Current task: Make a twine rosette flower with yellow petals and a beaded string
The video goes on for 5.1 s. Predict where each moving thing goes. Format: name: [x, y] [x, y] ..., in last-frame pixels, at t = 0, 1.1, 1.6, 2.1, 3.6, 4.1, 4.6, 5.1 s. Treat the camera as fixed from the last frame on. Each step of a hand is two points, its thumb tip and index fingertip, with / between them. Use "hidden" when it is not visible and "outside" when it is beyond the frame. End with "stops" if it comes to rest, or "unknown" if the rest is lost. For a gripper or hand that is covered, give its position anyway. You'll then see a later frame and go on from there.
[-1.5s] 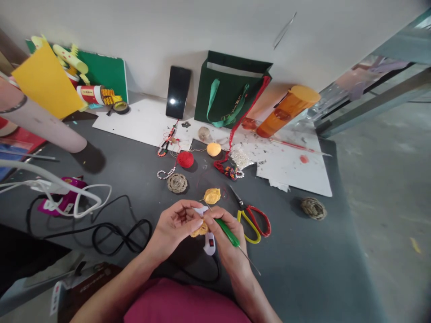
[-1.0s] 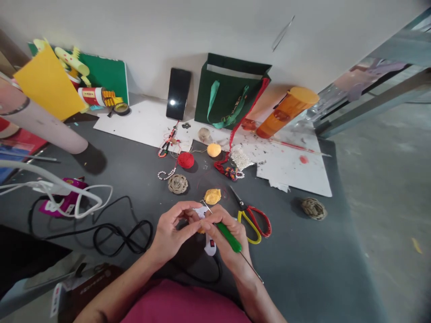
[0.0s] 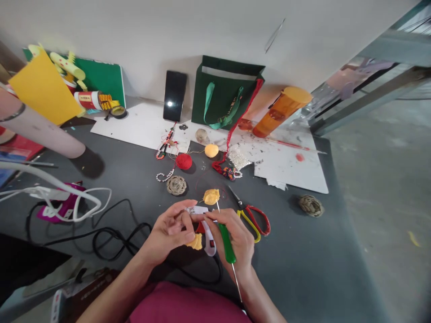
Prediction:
green-handled crochet hook: [227, 244] outside outside [217, 302] [226, 302] [227, 291] [224, 288] [227, 301]
yellow crocheted petal: [195, 241] [138, 315] [164, 308] [179, 280] [186, 258] [185, 264] stops
left hand: [195, 234]/[194, 203] [141, 295]/[143, 249] [162, 310]/[162, 267] [182, 288]/[180, 266] [185, 252]/[182, 252] [184, 256]/[181, 257] stops
right hand: [208, 219]/[204, 218] [162, 300]/[157, 297] [184, 290]/[182, 291] [188, 275]/[192, 283] [202, 273]/[203, 280] [204, 271]/[206, 277] [205, 275]/[208, 277] [205, 277]/[207, 285]

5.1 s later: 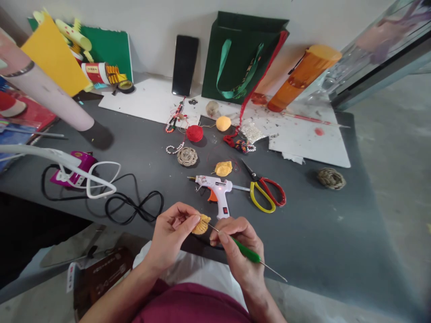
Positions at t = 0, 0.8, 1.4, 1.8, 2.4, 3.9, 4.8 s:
green-handled crochet hook: [246, 252] [243, 246] [239, 263] [238, 272] [239, 274] [246, 277] [242, 274]
left hand: [200, 215]/[195, 218] [200, 218]/[197, 221] [204, 218]/[198, 221] [203, 219]/[196, 222] [205, 222]/[198, 226] [199, 217]/[194, 215] [201, 218]/[198, 214]
right hand: [222, 233]/[224, 239] [225, 231]/[225, 237] [216, 243]/[217, 244] [217, 247]/[211, 251] [217, 249]/[212, 254] [223, 255]/[216, 260] [220, 250]/[215, 258]

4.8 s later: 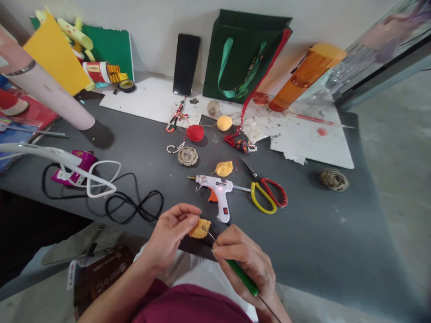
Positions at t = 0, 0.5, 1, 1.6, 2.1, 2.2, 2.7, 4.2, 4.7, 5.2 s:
green-handled crochet hook: [242, 275] [242, 277] [241, 270] [238, 274] [261, 261] [267, 254] [235, 256] [249, 249] [260, 246] [217, 207]
yellow crocheted petal: [200, 229] [200, 230] [201, 231] [201, 229] [199, 227] [200, 227] [203, 231] [218, 242] [223, 219] [184, 183]
left hand: [201, 218]/[198, 214] [204, 220]/[199, 213] [204, 219]/[200, 213] [202, 219]/[200, 209] [201, 216]/[198, 208] [203, 216]/[199, 209] [207, 219]/[204, 210] [219, 238]/[215, 216] [204, 228]/[196, 201] [185, 174]/[194, 183]
right hand: [220, 250]/[214, 259] [219, 250]/[214, 259] [217, 249]/[216, 254] [220, 251]/[213, 257] [242, 254]/[241, 256] [248, 241]/[241, 243] [214, 229]/[208, 229] [221, 224]/[220, 235] [224, 216]/[223, 222] [187, 198]/[185, 184]

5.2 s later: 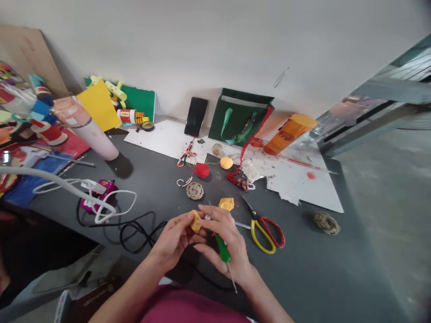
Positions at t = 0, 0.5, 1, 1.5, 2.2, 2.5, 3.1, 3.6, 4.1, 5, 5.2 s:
green-handled crochet hook: [223, 247] [233, 212] [232, 206] [225, 199] [219, 198] [220, 196] [213, 203] [232, 208] [231, 210] [199, 207] [198, 208]
yellow crocheted petal: [196, 222] [206, 207] [205, 202] [200, 196] [197, 194] [197, 193] [193, 193] [190, 191] stops
left hand: [198, 215]/[203, 221] [201, 200]/[214, 219] [208, 199]/[205, 194] [200, 195]/[198, 185] [196, 193]/[191, 178] [190, 184]/[190, 178] [194, 190]/[192, 186] [190, 188]/[188, 176] [191, 188]/[186, 173] [188, 189]/[186, 173] [182, 186]/[182, 174]
right hand: [198, 236]/[197, 223] [212, 204]/[210, 206] [210, 200]/[212, 202] [207, 193]/[209, 196] [204, 196]/[205, 192] [203, 193]/[205, 193] [203, 195]/[197, 197] [220, 199]/[216, 200] [218, 201]/[213, 201] [204, 199]/[189, 199] [204, 200]/[188, 199]

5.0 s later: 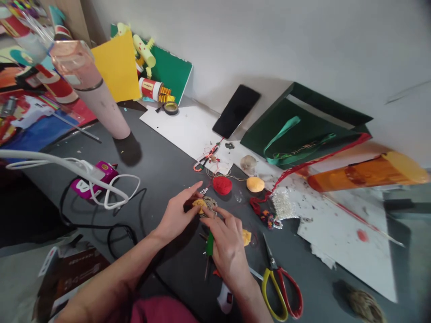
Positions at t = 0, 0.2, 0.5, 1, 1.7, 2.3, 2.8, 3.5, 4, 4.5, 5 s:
green-handled crochet hook: [210, 243] [209, 243] [209, 236] [225, 227] [225, 247] [239, 275] outside outside stops
yellow crocheted petal: [200, 206] [199, 206] [200, 207] [214, 207] [202, 220] [199, 225] [194, 221] [218, 273] [215, 258] [212, 246] [212, 236]
twine rosette: [209, 206] [209, 206] [209, 206] [213, 210] [200, 228] [199, 233] [196, 230] [209, 283] [205, 271] [205, 259] [214, 230]
left hand: [200, 205]/[203, 183] [193, 198]/[197, 182] [193, 198]/[195, 182] [201, 198]/[203, 186] [205, 243]/[201, 221] [201, 242]/[198, 225] [197, 239]/[193, 222] [216, 298]/[220, 257] [211, 282]/[213, 248] [210, 271]/[209, 246] [208, 225]/[216, 233]
right hand: [217, 228]/[198, 221] [216, 228]/[197, 220] [210, 225]/[198, 217] [215, 217]/[217, 213] [201, 237]/[210, 224] [223, 262]/[224, 250] outside outside/[251, 314] [226, 273]/[216, 255] [215, 267]/[213, 253] [223, 253]/[210, 241]

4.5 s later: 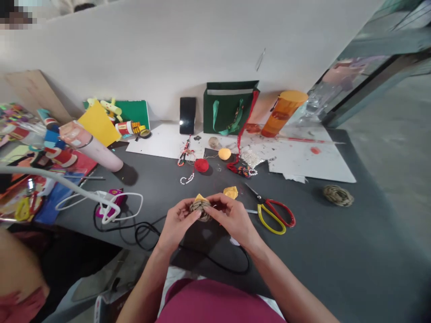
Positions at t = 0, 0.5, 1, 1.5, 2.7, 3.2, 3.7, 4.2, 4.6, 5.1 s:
yellow crocheted petal: [199, 198] [197, 193] [193, 197] [189, 196] [185, 201] [187, 200] [185, 198] stops
twine rosette: [201, 210] [198, 190] [196, 192] [193, 190] [190, 197] [193, 198] [192, 197] [192, 197] [192, 197] hidden
white hot glue gun: [225, 216] [225, 216] [225, 216] [227, 212] [234, 207] [231, 214] stops
yellow crocheted petal: hidden hidden hidden hidden hidden hidden hidden [228, 194] [217, 195] [217, 195]
left hand: [201, 210]/[200, 202] [190, 186]/[200, 191] [193, 192]/[194, 187] [189, 192]/[190, 186] [189, 196]/[189, 186] [193, 196]/[193, 191] [189, 195]/[190, 189] [185, 195]/[185, 190] [185, 190]/[187, 184] [213, 190]/[213, 192]
right hand: [204, 207]/[203, 203] [207, 198]/[197, 196] [224, 195]/[218, 193] [223, 220]/[237, 223] [239, 218]/[240, 217] [241, 222]/[239, 223] [239, 192]/[236, 194] [235, 188]/[236, 190] [238, 189]/[235, 191] [239, 191]/[233, 189]

